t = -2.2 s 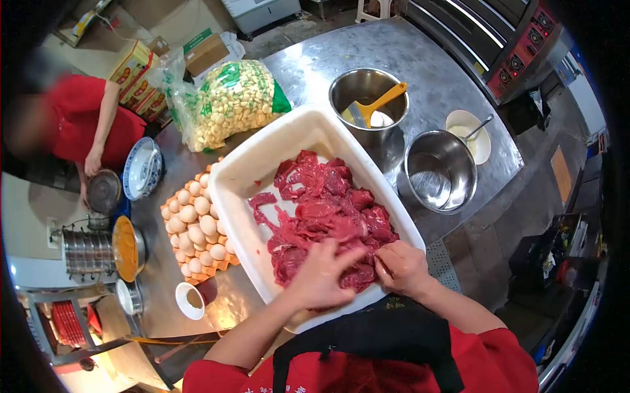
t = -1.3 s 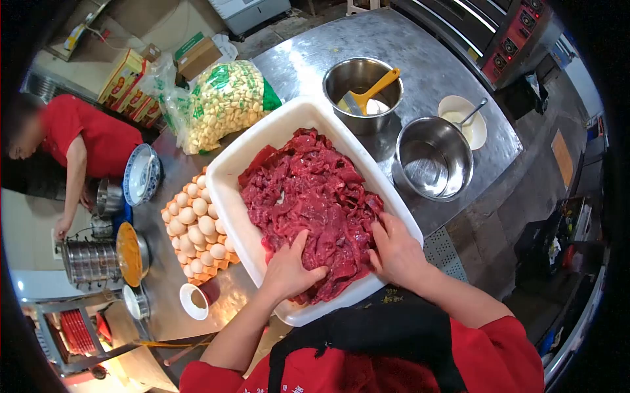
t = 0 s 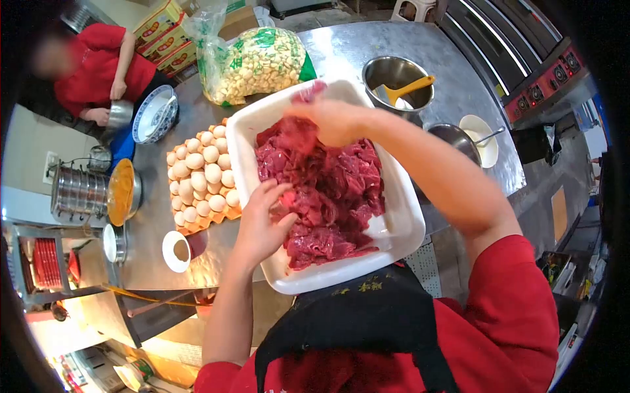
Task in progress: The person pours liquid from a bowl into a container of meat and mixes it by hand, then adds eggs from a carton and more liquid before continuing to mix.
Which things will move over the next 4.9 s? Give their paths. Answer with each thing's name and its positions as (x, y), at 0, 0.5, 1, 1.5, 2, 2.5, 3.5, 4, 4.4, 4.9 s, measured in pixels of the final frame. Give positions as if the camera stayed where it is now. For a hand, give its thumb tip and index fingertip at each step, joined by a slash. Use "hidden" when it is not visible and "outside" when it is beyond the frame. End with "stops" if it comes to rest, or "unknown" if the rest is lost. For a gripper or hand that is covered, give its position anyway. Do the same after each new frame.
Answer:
pile of sliced raw red meat: (317, 187) (320, 181) (328, 185) (326, 178) (320, 172) (320, 176) (316, 178) (316, 178) (320, 180) (332, 183)
stainless steel bowl of clear liquid: (452, 150) (452, 150) (452, 150) (452, 150) (452, 150) (452, 150) (464, 168) (410, 160) (459, 136) (461, 187)
left hand: (293, 216)/(289, 188) (272, 216)/(269, 204) (272, 219)/(269, 210) (271, 217)/(271, 209) (276, 214)/(276, 208) (284, 222)/(284, 216) (300, 227)/(299, 222) (352, 175)/(362, 173) (371, 202)/(372, 173) (308, 146)/(286, 132)
right hand: (323, 134)/(288, 118) (325, 264)/(314, 256) (300, 144)/(292, 127) (359, 238)/(346, 230) (333, 192)/(329, 162) (349, 240)/(357, 238) (499, 180)/(504, 193) (460, 152)/(475, 166) (501, 150)/(503, 165) (480, 207)/(482, 216)

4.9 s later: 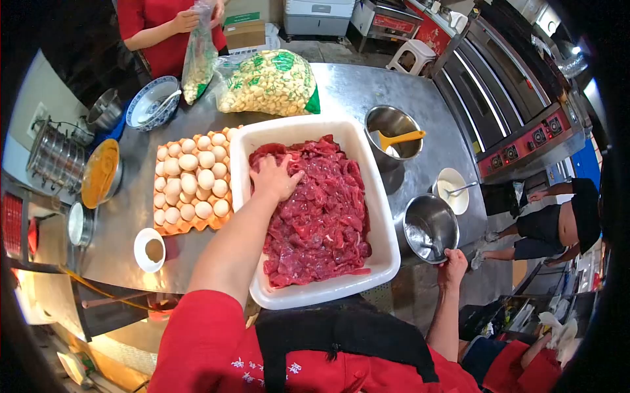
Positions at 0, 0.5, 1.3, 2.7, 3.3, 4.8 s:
pile of sliced raw red meat: (313, 211) (307, 207) (304, 209) (308, 193) (311, 195) (311, 205)
stainless steel bowl of clear liquid: (431, 229) (425, 215) stops
left hand: (303, 174)/(283, 156) (320, 276)/(278, 244) (319, 207)/(307, 190) (267, 215)/(261, 201) (266, 217)/(263, 210) (266, 217)/(263, 214)
right hand: (447, 248)/(448, 255) (337, 240)/(345, 208) (321, 169)/(325, 153) (357, 249)/(353, 245) (355, 242)/(356, 238) (315, 274)/(298, 256)

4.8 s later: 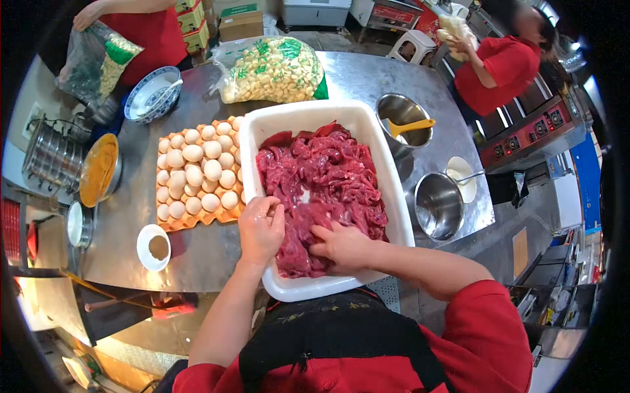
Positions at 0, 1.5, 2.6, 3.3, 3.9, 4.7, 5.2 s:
left hand: (281, 207)/(278, 205) (279, 205)/(274, 201) (279, 206)/(277, 203) (286, 210)/(281, 204) (287, 209)/(281, 206) (290, 210)/(283, 187) (300, 184)/(311, 185)
right hand: (331, 265)/(313, 247) (257, 158)/(260, 150) (304, 272)/(296, 252) (286, 240)/(280, 219) (281, 178)/(274, 159) (311, 164)/(311, 130) (319, 220)/(315, 200)

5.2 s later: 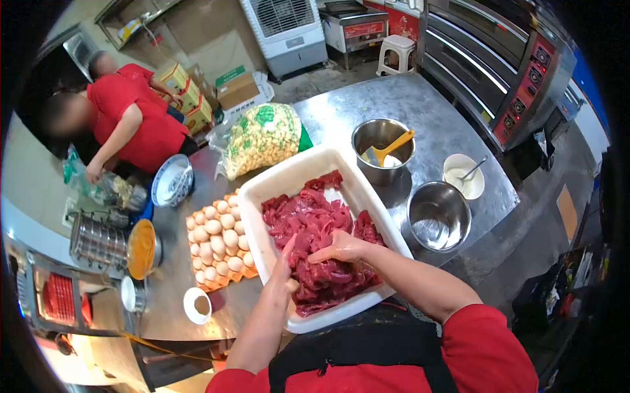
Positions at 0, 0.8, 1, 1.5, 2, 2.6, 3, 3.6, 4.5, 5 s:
pile of sliced raw red meat: (321, 246) (320, 239) (319, 238) (324, 240) (331, 229) (323, 236) (332, 229) (338, 234) (329, 245) (327, 253)
left hand: (295, 236)/(310, 233) (315, 275)/(296, 265) (311, 247)/(317, 247) (310, 256)/(282, 221) (374, 275)/(369, 266) (306, 229)/(291, 219) (355, 261)/(358, 235) (353, 263)/(345, 242) (318, 262)/(315, 246) (297, 208)/(273, 202)
right hand: (313, 263)/(312, 245) (353, 267)/(363, 231) (315, 257)/(316, 252) (328, 233)/(312, 202) (380, 269)/(396, 269) (388, 273)/(392, 273) (393, 270)/(398, 268) (382, 262)/(392, 264) stops

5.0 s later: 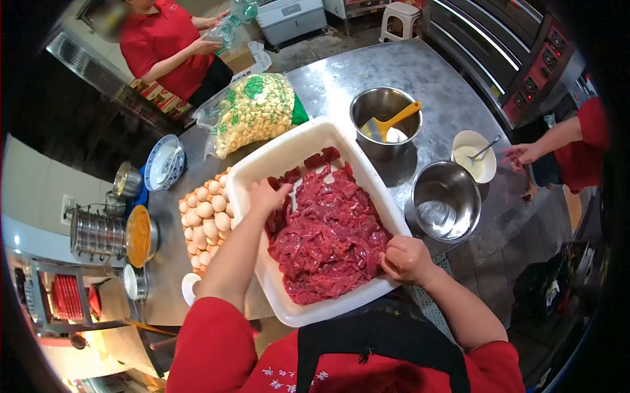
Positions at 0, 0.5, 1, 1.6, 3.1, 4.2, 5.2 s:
pile of sliced raw red meat: (325, 234) (340, 240) (330, 235) (336, 233) (332, 235) (340, 229) (343, 220)
left hand: (291, 187)/(266, 180) (340, 158)/(331, 151) (353, 289)/(357, 274) (381, 210)/(365, 201) (284, 211)/(294, 186) (297, 223)/(305, 205) (363, 226)/(364, 219)
right hand: (383, 256)/(394, 259) (383, 256)/(394, 259) (385, 264)/(396, 269) (384, 265)/(397, 269) (383, 277)/(393, 280) stops

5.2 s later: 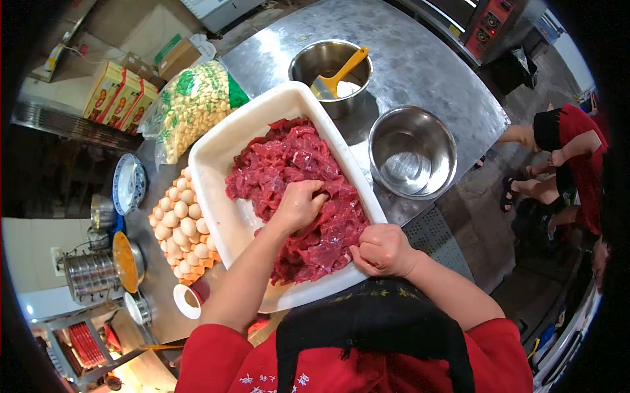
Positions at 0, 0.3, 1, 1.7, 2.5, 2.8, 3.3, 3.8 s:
pile of sliced raw red meat: (300, 196) (297, 196) (288, 197) (286, 199) (285, 201) (293, 202) (290, 192) (291, 199)
left hand: (323, 198)/(324, 191) (288, 197)/(291, 186) (313, 231)/(313, 222) (309, 232)/(315, 213) (299, 213)/(302, 213) (274, 186)/(272, 193) (347, 239)/(357, 228) (270, 177)/(243, 150)
right hand: (354, 249)/(371, 255) (353, 249)/(370, 255) (326, 226)/(322, 218) (329, 225)/(330, 233) (334, 218)/(333, 214) (349, 245)/(354, 244) (346, 251)/(352, 249) (344, 250)/(354, 251)

